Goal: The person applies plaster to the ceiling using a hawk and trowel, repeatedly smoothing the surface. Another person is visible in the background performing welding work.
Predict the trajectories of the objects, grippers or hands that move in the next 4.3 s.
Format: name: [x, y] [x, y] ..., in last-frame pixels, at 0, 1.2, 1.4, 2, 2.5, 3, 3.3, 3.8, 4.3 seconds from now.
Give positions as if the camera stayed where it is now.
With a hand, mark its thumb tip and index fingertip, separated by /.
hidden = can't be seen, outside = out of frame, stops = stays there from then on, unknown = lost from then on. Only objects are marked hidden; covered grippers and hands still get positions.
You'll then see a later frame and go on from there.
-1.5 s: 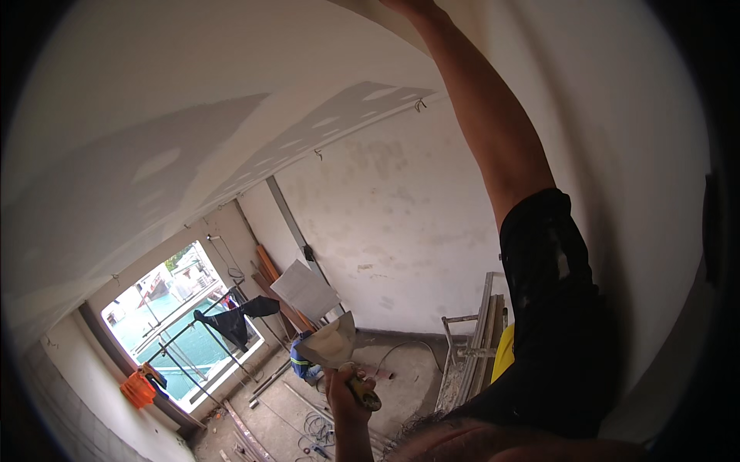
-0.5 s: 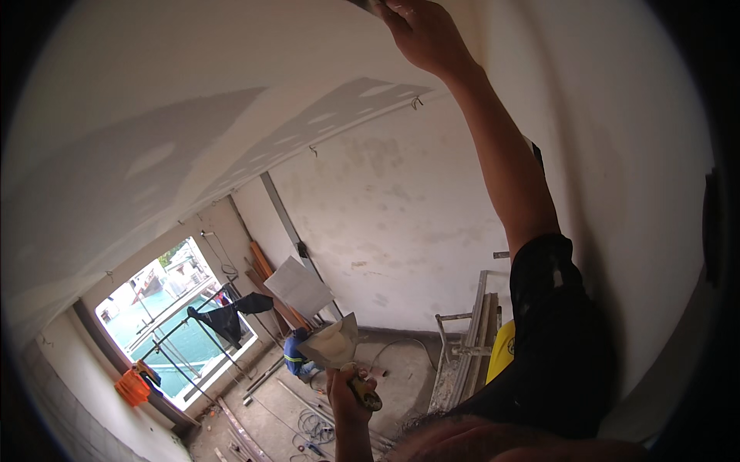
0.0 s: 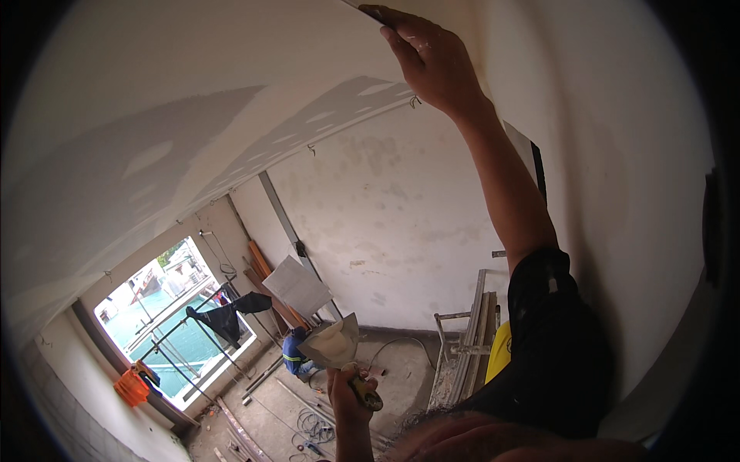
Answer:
wide putty knife with yellow-black handle: [340, 359] [306, 355] [327, 354] [333, 358] [337, 358] stops
flat rectangular steel scraper blade: [370, 13] [421, 100] outside hidden hidden hidden outside outside outside
left hand: [352, 372]/[342, 355] [305, 369]/[311, 360] [327, 367]/[330, 365] [334, 372]/[339, 364] [337, 373]/[343, 360] [338, 373]/[343, 360] [339, 373]/[345, 360] stops
right hand: [384, 37]/[371, 22] [435, 120]/[433, 120] outside outside outside outside outside outside [327, 25]/outside

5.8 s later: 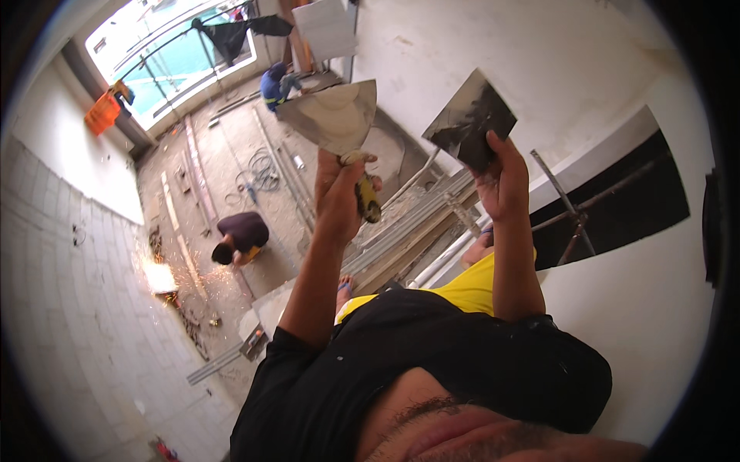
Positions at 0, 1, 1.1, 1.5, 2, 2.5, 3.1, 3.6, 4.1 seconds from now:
wide putty knife with yellow-black handle: [343, 141] [326, 181] [353, 201] [377, 207] [325, 171] [344, 181] [339, 183] [345, 187] [297, 170]
flat rectangular steel scraper blade: [469, 120] [467, 104] [469, 100] [444, 156] [661, 130] hidden hidden hidden hidden
left hand: [360, 162]/[348, 132] [321, 203]/[328, 170] [336, 213]/[358, 179] [341, 221]/[382, 168] [301, 191]/[329, 151] [318, 203]/[352, 163] [314, 205]/[346, 164] [322, 198]/[345, 166] [291, 202]/[301, 151]
right hand: [494, 135]/[486, 123] [483, 124]/[479, 105] [477, 129]/[481, 105] [452, 167]/[439, 146] [652, 155]/[659, 142] unknown

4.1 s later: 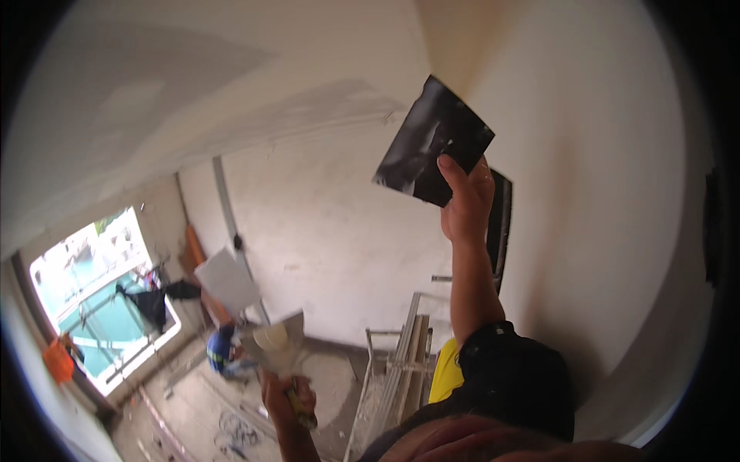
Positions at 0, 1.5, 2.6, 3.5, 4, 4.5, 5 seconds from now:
wide putty knife with yellow-black handle: [281, 363] [286, 339] [296, 351] [297, 349] [298, 348] stops
flat rectangular steel scraper blade: [434, 141] [479, 17] hidden outside outside hidden hidden
left hand: [285, 380]/[279, 353] [303, 350]/[278, 329] [303, 359]/[313, 367] [307, 360]/[309, 364] [310, 361]/[312, 363] [317, 368]/[310, 357] [316, 366]/[311, 355]
right hand: [449, 152]/[451, 132] [490, 42]/[499, 18] outside outside outside outside outside

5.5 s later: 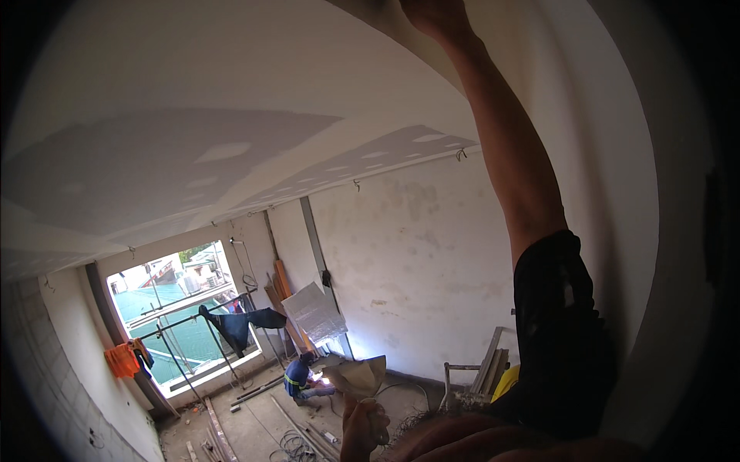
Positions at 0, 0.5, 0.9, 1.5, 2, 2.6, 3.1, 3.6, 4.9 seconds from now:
wide putty knife with yellow-black handle: [362, 390] [365, 389] [366, 389] [364, 389] [350, 376] [329, 359] [327, 355] [334, 359] [343, 358]
flat rectangular steel scraper blade: hidden [370, 13] [372, 17] [363, 34] [365, 71] [391, 317] [443, 13] hidden hidden
left hand: [374, 404]/[360, 386] [377, 405]/[366, 389] [377, 403]/[362, 381] [374, 404]/[362, 387] [356, 390]/[348, 370] [311, 378]/[328, 337] [313, 371]/[325, 341] [322, 370]/[332, 342] [329, 371]/[340, 344]
right hand: outside outside [389, 22]/[383, 14] [391, 61]/[383, 52] [402, 107]/[392, 87] [411, 304]/[393, 301] [459, 5]/outside outside outside

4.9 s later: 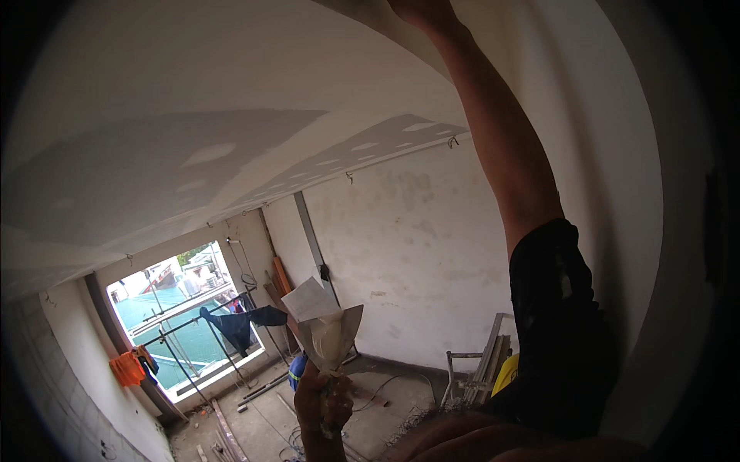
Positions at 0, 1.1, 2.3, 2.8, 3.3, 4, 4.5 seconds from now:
wide putty knife with yellow-black handle: [328, 359] [335, 360] [344, 357] stops
flat rectangular steel scraper blade: hidden [360, 15] [422, 5] hidden hidden hidden hidden
left hand: [315, 373]/[325, 345] [323, 370]/[334, 345] [330, 370]/[343, 344] [334, 374]/[345, 342] stops
right hand: outside [385, 37]/[368, 21] outside outside outside outside outside

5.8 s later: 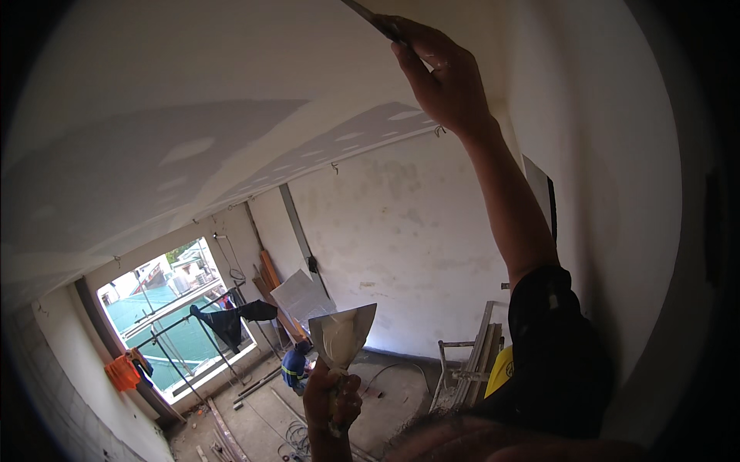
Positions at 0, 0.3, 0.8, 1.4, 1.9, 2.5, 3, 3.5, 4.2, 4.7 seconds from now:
wide putty knife with yellow-black handle: [339, 358] [339, 359] [347, 356] [341, 349] [307, 339] [320, 349] [348, 361] [380, 345] [310, 332] [337, 346]
flat rectangular steel scraper blade: [373, 20] [375, 27] [387, 206] [376, 291] [391, 299] [355, 342] [393, 290] [408, 306] [367, 320] [397, 238]
left hand: [327, 372]/[335, 341] [327, 373]/[341, 345] [330, 373]/[348, 343] [329, 360]/[335, 327] [323, 345]/[304, 331] [350, 353]/[332, 341] [350, 376]/[349, 352] [367, 355]/[380, 331] [328, 334]/[297, 322] [351, 352]/[329, 329]
right hand: [396, 44]/[386, 24] [398, 55]/[386, 34] [401, 225]/[394, 220] [395, 291]/[382, 285] [409, 298]/[397, 296] [372, 334]/[361, 336] [406, 291]/[396, 287] [413, 310]/[398, 303] [383, 312]/[370, 304] [416, 234]/[409, 217]

